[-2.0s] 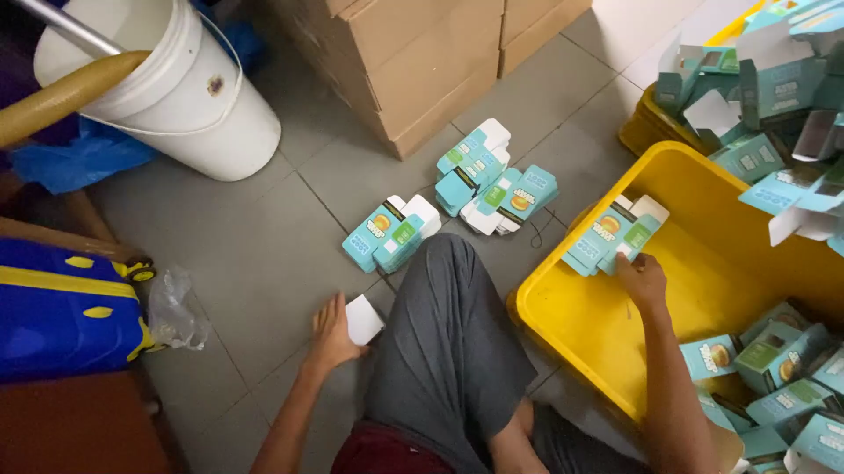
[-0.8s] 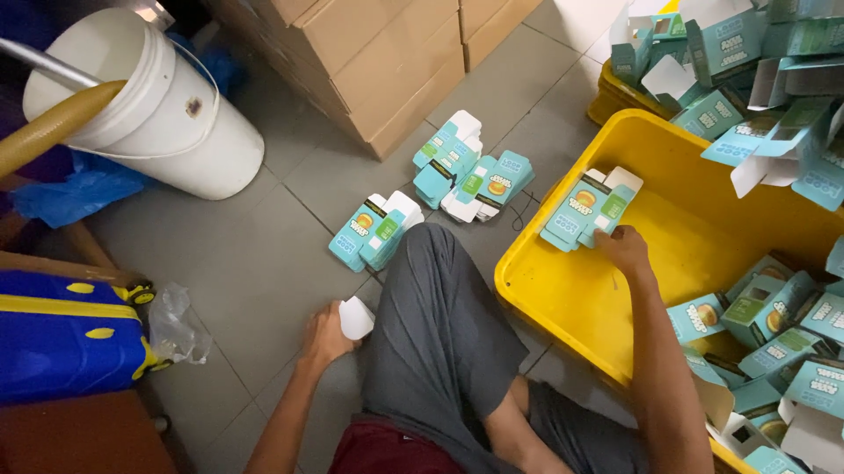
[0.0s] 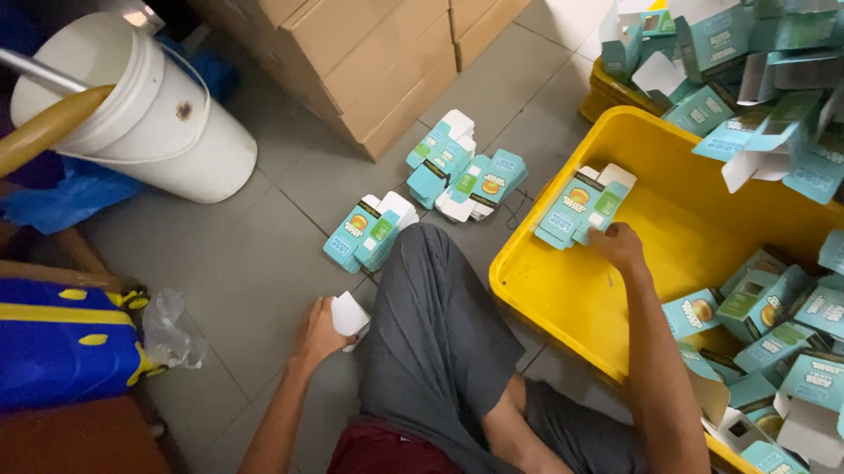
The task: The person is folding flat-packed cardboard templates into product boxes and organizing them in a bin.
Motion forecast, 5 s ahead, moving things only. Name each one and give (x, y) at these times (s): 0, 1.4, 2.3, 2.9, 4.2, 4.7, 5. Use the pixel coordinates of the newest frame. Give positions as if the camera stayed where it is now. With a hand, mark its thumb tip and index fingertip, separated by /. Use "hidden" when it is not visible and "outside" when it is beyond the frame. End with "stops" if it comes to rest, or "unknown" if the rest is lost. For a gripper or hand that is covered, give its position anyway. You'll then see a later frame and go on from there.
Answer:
stack of white cards: (348, 315) (567, 378) (635, 403) (635, 396) (645, 281) (671, 272) (668, 273)
left hand: (352, 338)/(334, 306) (548, 374)/(587, 366) (590, 424)/(671, 355) (606, 376)/(648, 369) (641, 254)/(653, 273) (685, 264)/(694, 270) (680, 274)/(674, 260)
right hand: (589, 230)/(609, 230) (533, 411)/(607, 329) (649, 426)/(643, 413) (610, 409)/(674, 372) (625, 298)/(677, 260) (645, 291)/(698, 253) (643, 294)/(695, 256)

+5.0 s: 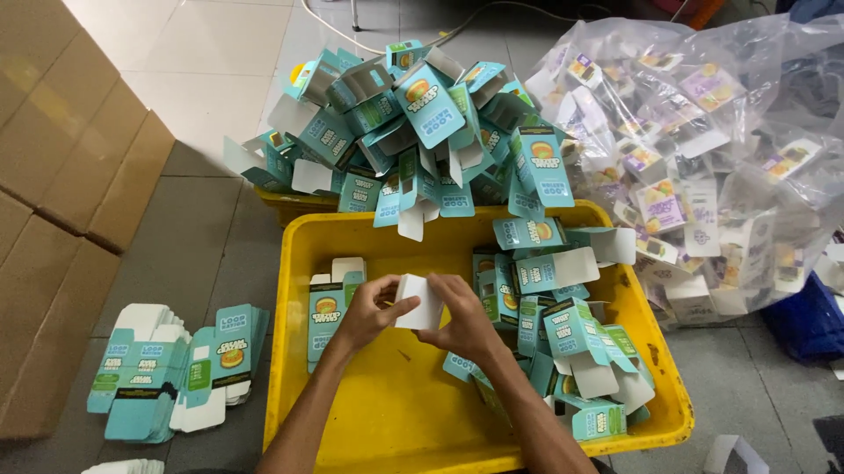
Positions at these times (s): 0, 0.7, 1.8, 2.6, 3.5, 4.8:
stack of white cards: (418, 303) (413, 291) (417, 299) (412, 358) stops
left hand: (422, 301)/(415, 287) (408, 290)/(406, 289) (411, 322)/(410, 277) (404, 342)/(412, 331) (397, 358)/(404, 333) (397, 353)/(402, 339)
right hand: (416, 332)/(425, 276) (430, 300)/(428, 285) (432, 300)/(429, 295) (422, 347)/(440, 348) (421, 358)/(420, 340) (423, 356)/(415, 339)

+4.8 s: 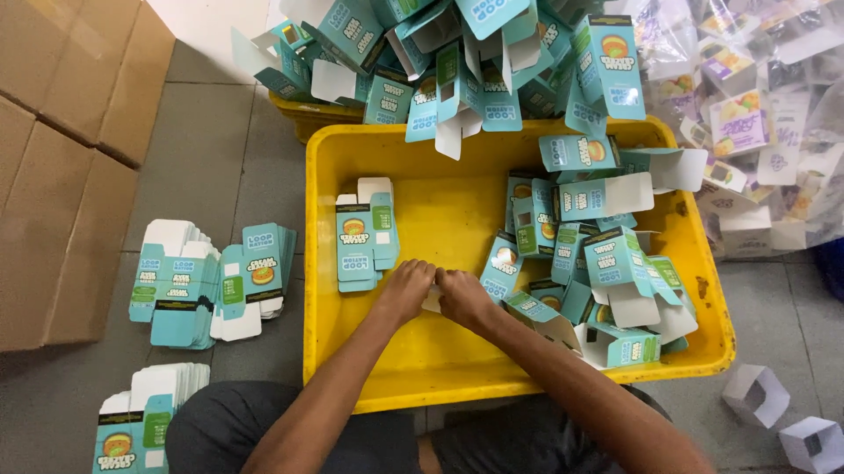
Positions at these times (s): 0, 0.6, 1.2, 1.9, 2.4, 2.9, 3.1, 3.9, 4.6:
stack of white cards: (433, 298) (435, 299) (434, 300) (435, 304) (432, 304) (451, 231) (450, 229) (429, 289) (439, 285)
left hand: (420, 293)/(427, 280) (420, 292)/(428, 280) (417, 302)/(427, 281) (415, 299)/(422, 294) (420, 297)/(426, 296) (451, 251)/(444, 249) (451, 240)/(447, 238) (419, 288)/(413, 284) (411, 307)/(427, 256)
right hand: (447, 297)/(439, 280) (446, 300)/(440, 282) (447, 310)/(446, 289) (450, 307)/(454, 302) (448, 313)/(453, 308) (453, 247)/(455, 254) (451, 247)/(449, 243) (444, 292)/(439, 280) (440, 298)/(445, 285)

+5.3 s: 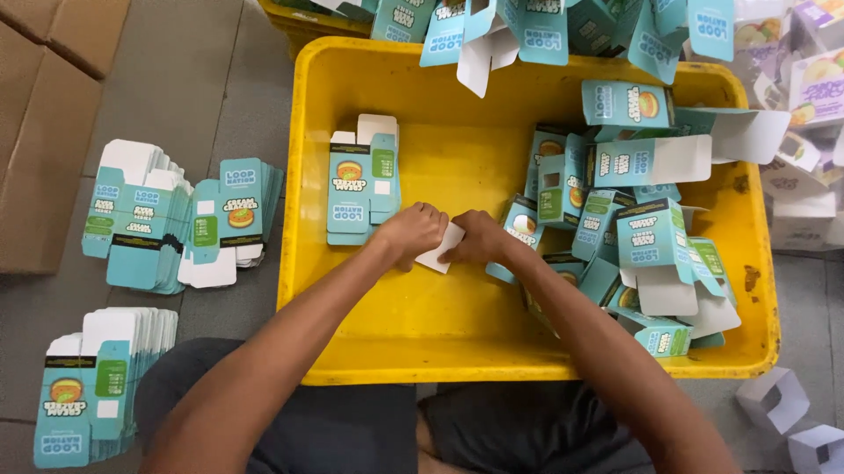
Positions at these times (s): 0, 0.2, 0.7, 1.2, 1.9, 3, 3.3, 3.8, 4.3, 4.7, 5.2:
stack of white cards: (442, 246) (442, 247) (436, 243) (435, 248) (432, 253) (439, 251) (438, 246) (460, 192) (464, 174) (454, 173) (456, 209)
left hand: (404, 257)/(432, 222) (404, 259)/(436, 221) (411, 253)/(430, 224) (417, 255)/(431, 229) (416, 249)/(426, 236) (410, 244)/(420, 243) (411, 238)/(419, 237) (437, 197)/(446, 165) (452, 209)/(448, 152) (430, 201)/(431, 159) (430, 233)/(441, 187)
right hand: (445, 260)/(449, 241) (447, 262)/(451, 242) (447, 261)/(449, 238) (450, 264)/(445, 235) (453, 254)/(444, 238) (452, 248)/(445, 235) (454, 248)/(445, 232) (465, 214)/(476, 200) (453, 194)/(461, 189) (447, 195)/(476, 161) (456, 196)/(470, 183)

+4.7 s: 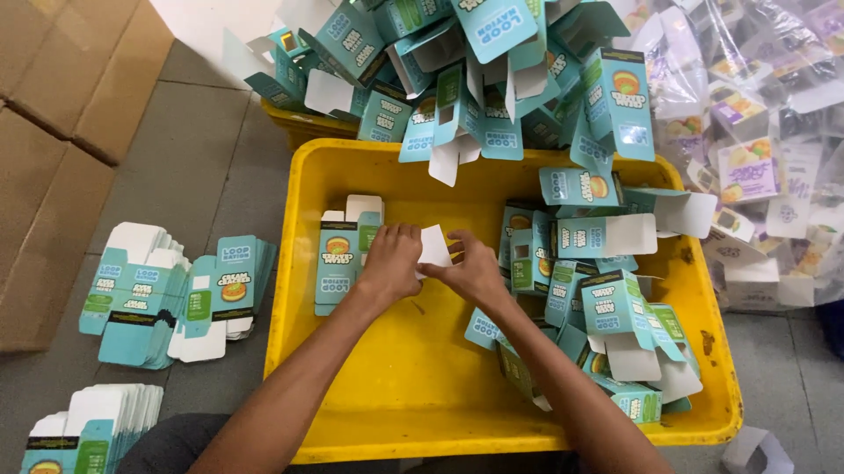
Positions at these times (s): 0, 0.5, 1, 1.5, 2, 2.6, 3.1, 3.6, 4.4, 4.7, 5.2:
stack of white cards: (431, 249) (434, 280) (388, 327) (348, 357) (344, 358) (341, 360) (353, 343) (337, 353) (337, 351) (355, 335) (444, 251)
left hand: (410, 273)/(411, 235) (411, 302)/(421, 260) (323, 279)/(270, 242) (326, 291)/(288, 273) (323, 299)/(288, 272) (320, 302)/(286, 270) (314, 296)/(282, 268) (313, 291)/(285, 263) (313, 289)/(285, 261) (319, 292)/(280, 265) (445, 284)/(433, 200)
right hand: (424, 269)/(451, 239) (434, 268)/(447, 256) (399, 324)/(404, 312) (350, 359)/(373, 329) (359, 392)/(359, 334) (360, 385)/(362, 341) (368, 377)/(380, 328) (351, 381)/(353, 328) (353, 377)/(351, 324) (368, 368)/(371, 306) (448, 283)/(461, 225)

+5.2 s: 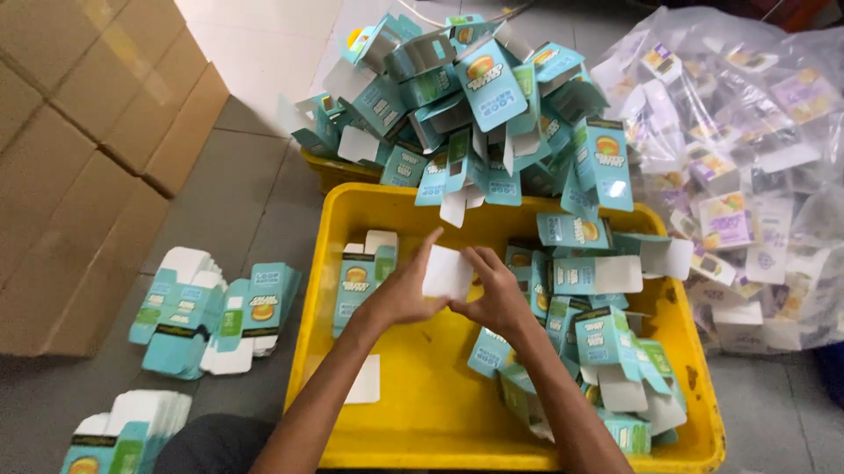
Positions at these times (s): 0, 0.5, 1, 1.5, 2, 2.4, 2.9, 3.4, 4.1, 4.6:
stack of white cards: (447, 274) (454, 279) (451, 268) (450, 267) (449, 270) (453, 274) (455, 273) (460, 267) stops
left hand: (446, 303)/(438, 229) (442, 301)/(452, 250) (439, 290)/(446, 243) (446, 265)/(443, 263) (443, 273)/(442, 273) (449, 274)/(452, 278) (449, 278)/(448, 278) (453, 267)/(453, 267) (444, 269)/(438, 279) (439, 268)/(432, 282)
right hand: (450, 304)/(463, 252) (461, 306)/(460, 253) (464, 280)/(463, 262) (466, 273)/(462, 260) (467, 277)/(466, 280) (467, 279)/(468, 289) (471, 279)/(474, 288) (461, 282)/(466, 269) (465, 277)/(471, 264) (460, 278)/(465, 269)

